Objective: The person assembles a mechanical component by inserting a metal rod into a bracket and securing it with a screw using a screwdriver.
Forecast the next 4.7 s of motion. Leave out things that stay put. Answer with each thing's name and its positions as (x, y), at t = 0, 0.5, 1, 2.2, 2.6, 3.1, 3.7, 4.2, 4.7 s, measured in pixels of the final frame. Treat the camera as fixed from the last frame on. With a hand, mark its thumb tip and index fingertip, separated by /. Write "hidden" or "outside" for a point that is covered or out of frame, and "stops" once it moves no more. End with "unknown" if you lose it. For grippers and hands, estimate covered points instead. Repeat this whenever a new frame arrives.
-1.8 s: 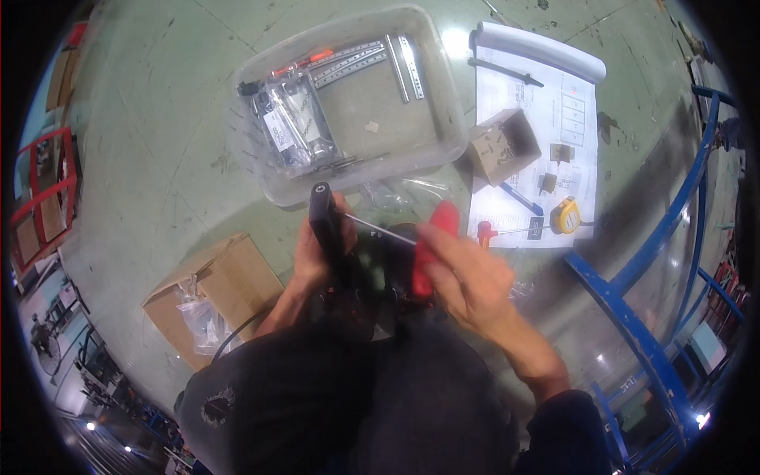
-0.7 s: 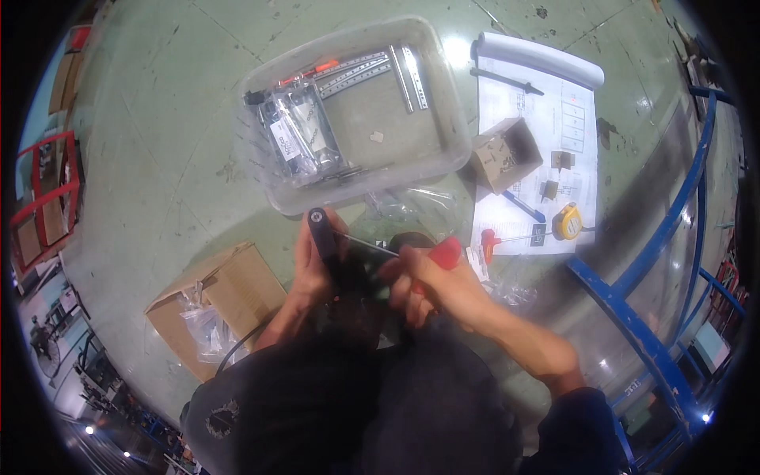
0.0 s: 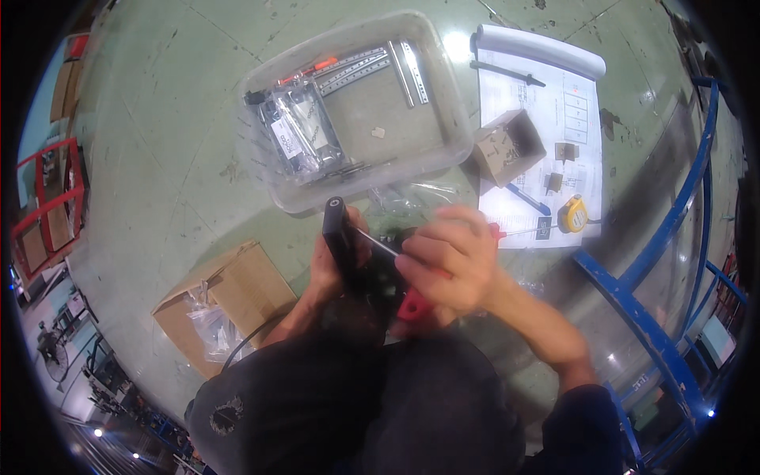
black rectangular handle assembly: (342, 241) (328, 237) (331, 241) (340, 242) (331, 239) (334, 240) (329, 242) (300, 224) (319, 221)
red T-handle screwdriver: (418, 291) (431, 271) (435, 267) (447, 273) (425, 269) (417, 252) (427, 280) (433, 245) (409, 294)
left hand: (333, 226)/(355, 227) (318, 227)/(340, 222) (323, 224)/(345, 236) (329, 231)/(355, 228) (317, 220)/(346, 222) (329, 213)/(349, 230) (312, 235)/(336, 223) (296, 192)/(316, 180) (311, 188)/(341, 166)
right hand: (410, 286)/(419, 248) (410, 292)/(402, 250) (414, 280)/(407, 259) (443, 281)/(439, 188) (401, 291)/(403, 243) (384, 260)/(392, 259) (455, 215)/(440, 262) (414, 269)/(407, 241) (421, 301)/(407, 273)

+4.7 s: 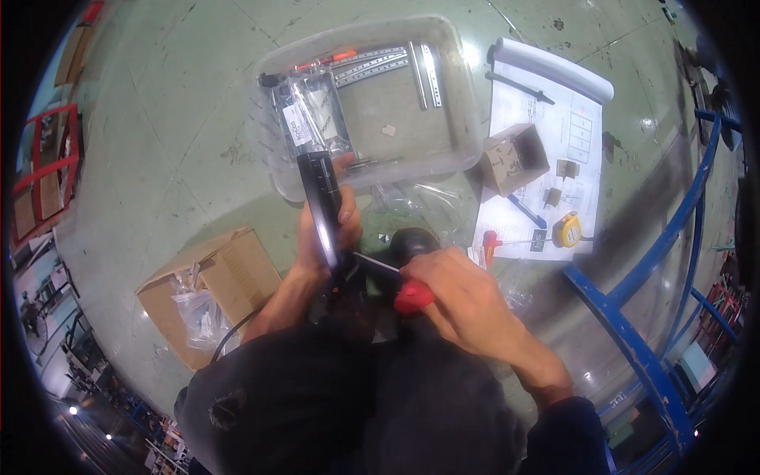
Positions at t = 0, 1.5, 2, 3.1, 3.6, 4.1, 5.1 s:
black rectangular handle assembly: (323, 211) (329, 211) (317, 216) (304, 210) (256, 230) (233, 240) (217, 254)
red T-handle screwdriver: (412, 291) hidden hidden hidden (393, 292) (341, 298) (360, 288)
left hand: (319, 177)/(350, 159) (298, 169)/(333, 162) (279, 188)/(314, 169) (264, 178)/(292, 175) (242, 226)/(259, 194) (215, 234)/(218, 208) (184, 253)/(207, 228)
right hand: (423, 299)/(414, 269) (392, 269)/(357, 239) (383, 246)/(369, 203) (378, 276)/(338, 240) (365, 298)/(336, 243) (330, 303)/(324, 250) (329, 280)/(317, 235)

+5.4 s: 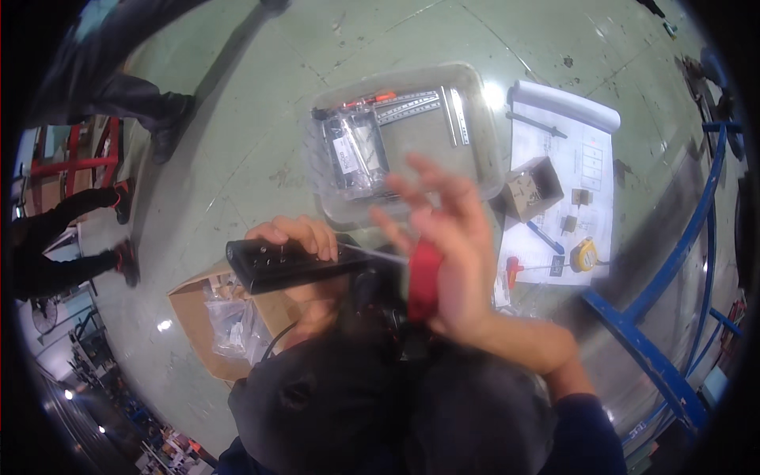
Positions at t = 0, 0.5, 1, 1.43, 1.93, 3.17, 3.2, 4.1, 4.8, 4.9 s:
black rectangular handle assembly: (291, 264) (264, 284) (239, 264) (245, 264) (252, 266) (287, 293) (283, 291) (298, 279) (419, 233) (428, 240)
red T-handle screwdriver: (423, 273) (407, 278) (484, 312) (417, 339) (429, 291) (447, 281) (439, 286) (426, 281) (517, 271) (519, 269)
left hand: (257, 260)/(276, 239) (250, 294)/(253, 261) (203, 254)/(220, 228) (211, 245)/(237, 223) (247, 249)/(263, 225) (335, 329)/(282, 276) (313, 333)/(276, 271) (288, 297)/(278, 239) (414, 223)/(416, 212) (428, 237)/(428, 218)
right hand: (408, 234)/(400, 198) (408, 266)/(381, 264) (436, 299)/(445, 272) (410, 323)/(398, 302) (408, 330)/(396, 320) (390, 285)/(389, 261) (389, 287)/(388, 255) (418, 242)/(416, 226) (521, 254)/(531, 241) (510, 250)/(521, 236)

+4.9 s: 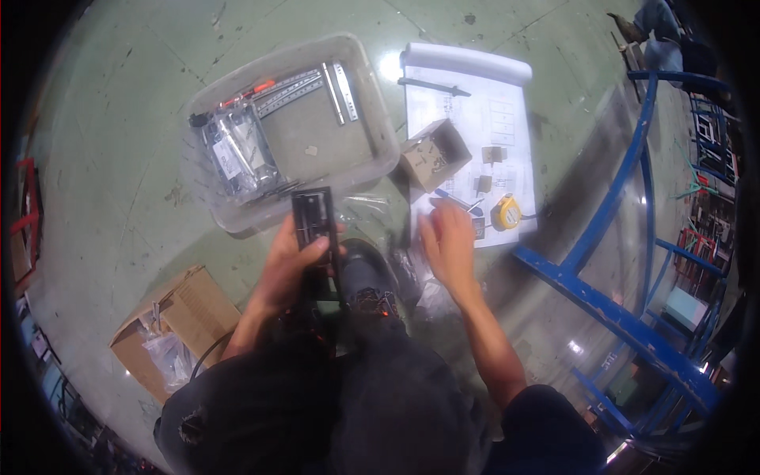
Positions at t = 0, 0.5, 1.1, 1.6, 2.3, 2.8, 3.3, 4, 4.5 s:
black rectangular handle assembly: (317, 237) (316, 231) (310, 245) (311, 248) (311, 136) stops
red T-handle screwdriver: (436, 240) (445, 227) stops
clear labeled parts bag: (240, 154) (240, 154) (240, 154) (240, 154) (240, 154) (240, 154) (210, 174) (255, 151) (324, 242)
left hand: (323, 230)/(322, 208) (305, 220)/(315, 207) (297, 219)/(311, 226) (316, 240)/(319, 241) (248, 170)/(228, 165) (227, 172)/(211, 160) (171, 184)/(171, 165) (236, 183)/(235, 161) (296, 247)/(309, 226)
right hand: (421, 224)/(430, 207) (332, 263)/(333, 262) (331, 267)/(325, 259) (318, 267)/(311, 260) (316, 156)/(325, 131) (276, 159)/(283, 136) (246, 187)/(252, 166) (310, 139)/(290, 137) (325, 190)/(316, 132)

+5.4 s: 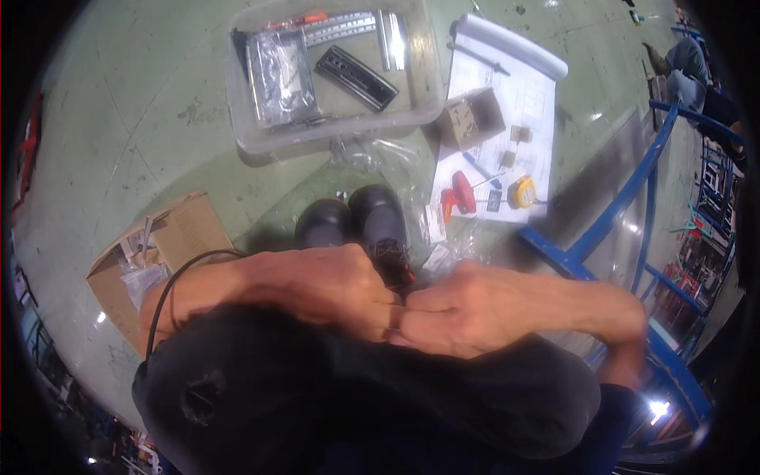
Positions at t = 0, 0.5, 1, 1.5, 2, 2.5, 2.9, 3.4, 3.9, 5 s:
black rectangular handle assembly: (356, 78) (356, 78) (356, 78) (356, 78) (352, 70) (257, 79) stops
clear labeled parts bag: (355, 252) (357, 307) (369, 206) (327, 119) (320, 221) (312, 210) (334, 101) (327, 101) (321, 81) (338, 173)
left hand: (378, 328)/(380, 315) (334, 240)/(333, 247) (370, 182)/(363, 178) (323, 101)/(317, 98) (318, 218)/(316, 189) (306, 200)/(304, 172) (341, 79)/(330, 75) (317, 79)/(315, 58) (327, 42)/(329, 30) (362, 104)/(367, 121)
right hand: (409, 341)/(428, 323) (523, 267)/(530, 286) (402, 223)/(403, 189) (364, 72)/(369, 70) (362, 76)/(374, 71) (271, 81)/(281, 85) (375, 60)/(358, 74) (362, 83)/(377, 79) (350, 86)/(349, 86) (352, 130)/(368, 137)

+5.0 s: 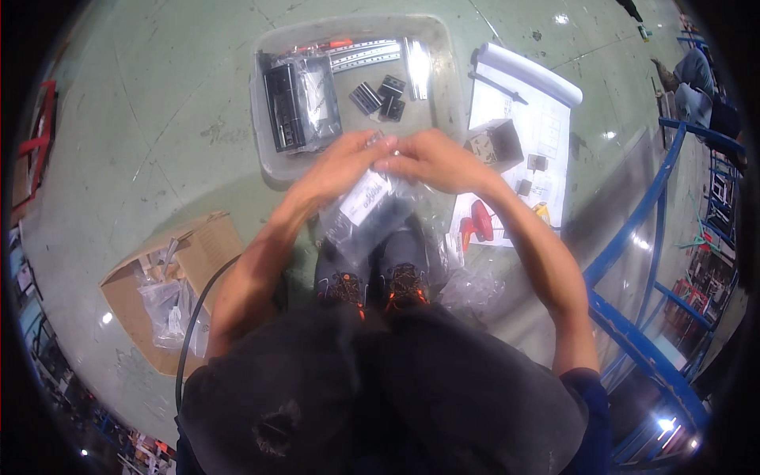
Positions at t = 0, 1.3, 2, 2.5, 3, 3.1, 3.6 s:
clear labeled parts bag: (366, 204) (456, 271) (450, 255) stops
metal rods in clear plastic sleeve: hidden (358, 134) (383, 157) (375, 141) (369, 137) stops
left hand: (390, 138)/(394, 153) (341, 86)/(357, 106) (365, 111)/(389, 110) (347, 98)/(373, 86) (332, 99)/(362, 79) (330, 101)/(358, 80) (328, 112)/(351, 90)
right hand: (382, 164)/(396, 170) (465, 251)/(471, 244) (390, 159)/(402, 150) (410, 152)/(403, 151) (404, 164)/(400, 161) (405, 164)/(400, 160) (411, 158)/(406, 157)

